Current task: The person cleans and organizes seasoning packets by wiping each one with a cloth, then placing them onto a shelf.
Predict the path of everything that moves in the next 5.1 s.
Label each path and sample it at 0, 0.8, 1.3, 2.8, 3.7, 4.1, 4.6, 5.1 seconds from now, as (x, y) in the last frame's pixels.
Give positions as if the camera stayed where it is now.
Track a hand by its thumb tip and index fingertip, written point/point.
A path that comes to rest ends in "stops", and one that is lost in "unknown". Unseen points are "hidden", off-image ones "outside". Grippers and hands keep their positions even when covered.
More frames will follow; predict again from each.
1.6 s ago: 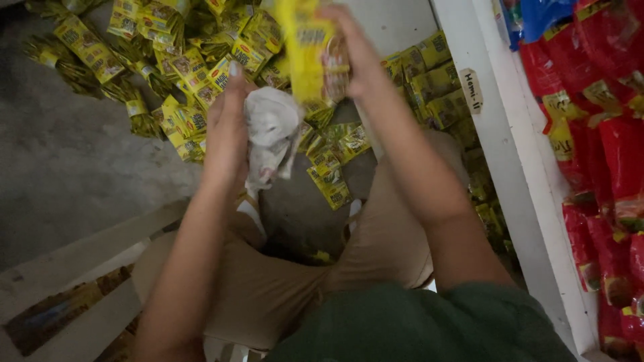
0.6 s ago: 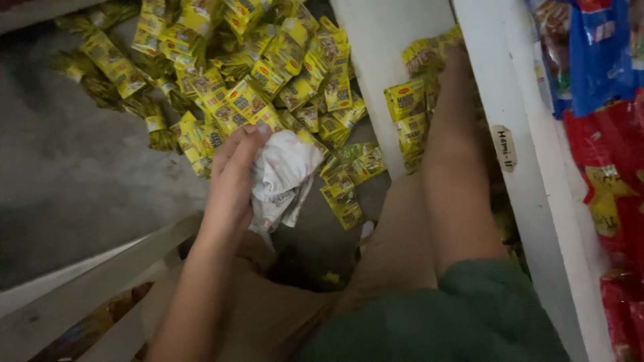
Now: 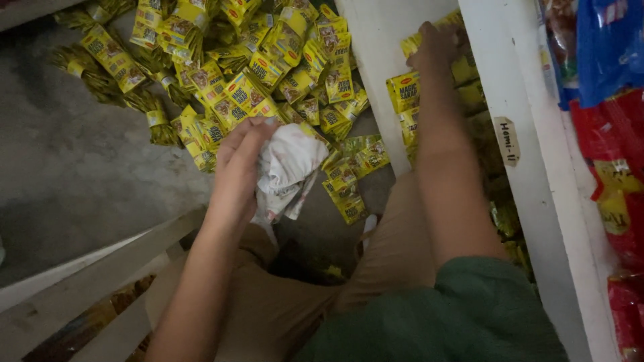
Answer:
white cloth: (290, 168) (183, 161) (192, 172) (283, 114) (366, 68) (381, 66) (287, 154) (312, 138)
bundle of yellow seasoning packets: (254, 103) (254, 103) hidden (276, 158) (259, 132) (276, 147) (266, 157) (252, 144)
left hand: (265, 126)/(274, 129) (127, 151)/(149, 135) (145, 176)/(122, 156) (296, 199)/(293, 149) (214, 133)/(267, 117) (268, 175)/(269, 101) (266, 186)/(274, 130) (252, 195)/(263, 142)
right hand: (406, 65)/(423, 26) (307, 95)/(316, 88) (269, 143)/(272, 128) (290, 142)/(285, 93) (361, 83)/(409, 10) (391, 86)/(470, 3) (290, 168)/(292, 127) (296, 153)/(286, 107)

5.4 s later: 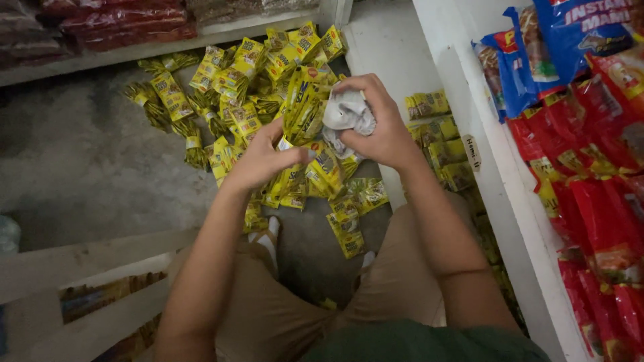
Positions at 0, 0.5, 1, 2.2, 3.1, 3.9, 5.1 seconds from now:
white cloth: (348, 118) (352, 118) (360, 125) (372, 90) (329, 120) (322, 118) (328, 101)
bundle of yellow seasoning packets: (302, 136) (303, 134) (304, 131) (339, 159) (302, 141) (318, 163) (303, 131)
left hand: (307, 156)/(313, 133) (307, 145)/(310, 128) (298, 119)/(304, 130) (328, 165)/(331, 135) (306, 163)/(296, 131) (326, 188)/(317, 170) (304, 152)/(278, 108)
right hand: (342, 131)/(339, 88) (349, 129)/(339, 92) (356, 131)/(346, 110) (381, 98)/(396, 79) (338, 135)/(333, 119) (321, 128)/(316, 115) (323, 118)/(321, 104)

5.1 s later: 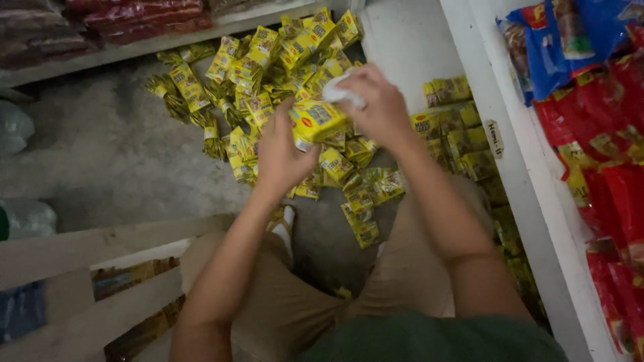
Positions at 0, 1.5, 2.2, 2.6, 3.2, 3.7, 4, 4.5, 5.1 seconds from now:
white cloth: (342, 92) (346, 130) (355, 161) (321, 144) (337, 114) (339, 125) (345, 122) (324, 134) (366, 97)
bundle of yellow seasoning packets: (317, 123) (290, 87) (292, 105) (287, 87) (284, 110) (287, 110) (289, 113) (313, 113) (313, 132)
left hand: (318, 144)/(292, 100) (281, 102)/(255, 84) (296, 100)/(303, 90) (284, 85)/(290, 86) (256, 89)/(284, 80) (280, 92)/(267, 81) (274, 84)/(290, 82) (280, 86)/(298, 85) (296, 101)/(294, 112)
right hand: (337, 110)/(335, 95) (319, 149)/(338, 112) (335, 164)/(338, 149) (333, 156)/(327, 122) (336, 128)/(332, 107) (320, 164)/(326, 111) (335, 145)/(341, 105) (333, 147)/(329, 127) (359, 105)/(365, 87)

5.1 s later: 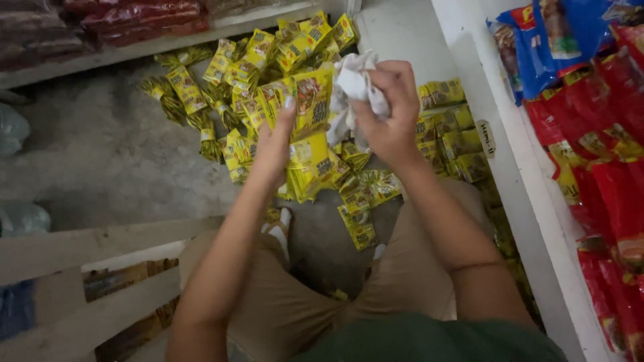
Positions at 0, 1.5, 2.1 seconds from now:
white cloth: (354, 93) (319, 129) (336, 166)
bundle of yellow seasoning packets: (305, 131) (281, 129) (263, 125)
left hand: (286, 100)/(286, 112) (243, 99)/(285, 105) (251, 107)/(257, 102)
right hand: (348, 101)/(353, 83) (320, 147)/(319, 132) (314, 158)/(306, 137)

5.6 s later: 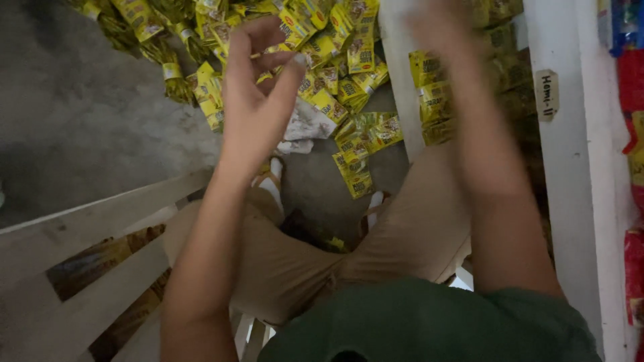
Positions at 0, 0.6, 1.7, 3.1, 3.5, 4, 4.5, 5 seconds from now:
white cloth: (304, 126) (304, 126) (306, 97) (191, 195) (222, 234) (212, 259) outside (333, 120)
bundle of yellow seasoning packets: (324, 101) (324, 101) (332, 111) (167, 215) (133, 249) (189, 145) (271, 245) (308, 245)
left hand: (297, 66)/(276, 25) (282, 61)/(268, 28) (282, 50)/(272, 29) (144, 101)/(195, 69) (172, 117)/(233, 113) (178, 85)/(231, 77) (323, 99)/(312, 54) (330, 92)/(306, 60)
right hand: (389, 31)/(387, 8) (328, 97)/(330, 93) (321, 105)/(327, 67) (246, 152)/(222, 91) (249, 194)/(227, 170) (255, 188)/(244, 165) outside (313, 98)/(283, 33)

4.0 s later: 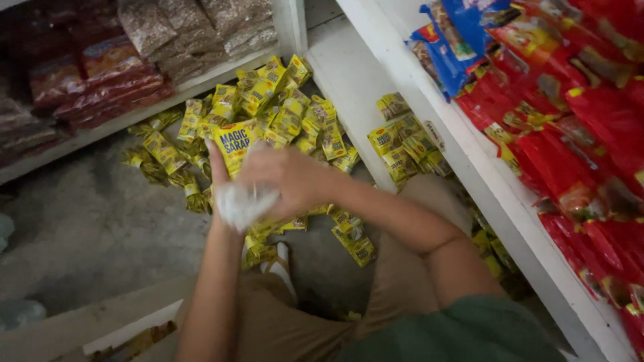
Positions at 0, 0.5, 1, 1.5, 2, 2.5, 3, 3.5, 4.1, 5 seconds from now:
white cloth: (245, 203) (339, 85) (324, 132) (322, 118) (325, 127) (317, 120) (323, 121) (345, 110) (346, 111) (355, 98)
bundle of yellow seasoning packets: (240, 153) (296, 162) (306, 179) (293, 126) (302, 139) (300, 144) (308, 141) (332, 135) (330, 137) (333, 104)
left hand: (208, 143)/(247, 146) (312, 164)/(309, 138) (318, 162)/(304, 142) (298, 150)/(267, 109) (305, 160)/(273, 117) (294, 163)/(266, 120) (303, 158)/(280, 116) (324, 154)/(303, 110) (327, 155)/(312, 106) (333, 140)/(297, 95)
right hand: (252, 215)/(249, 195) (345, 103)/(348, 68) (307, 159)/(298, 117) (315, 139)/(304, 98) (315, 138)/(307, 100) (307, 137)/(296, 99) (313, 137)/(303, 97) (333, 120)/(330, 86) (328, 118)/(337, 76) (335, 120)/(353, 46)

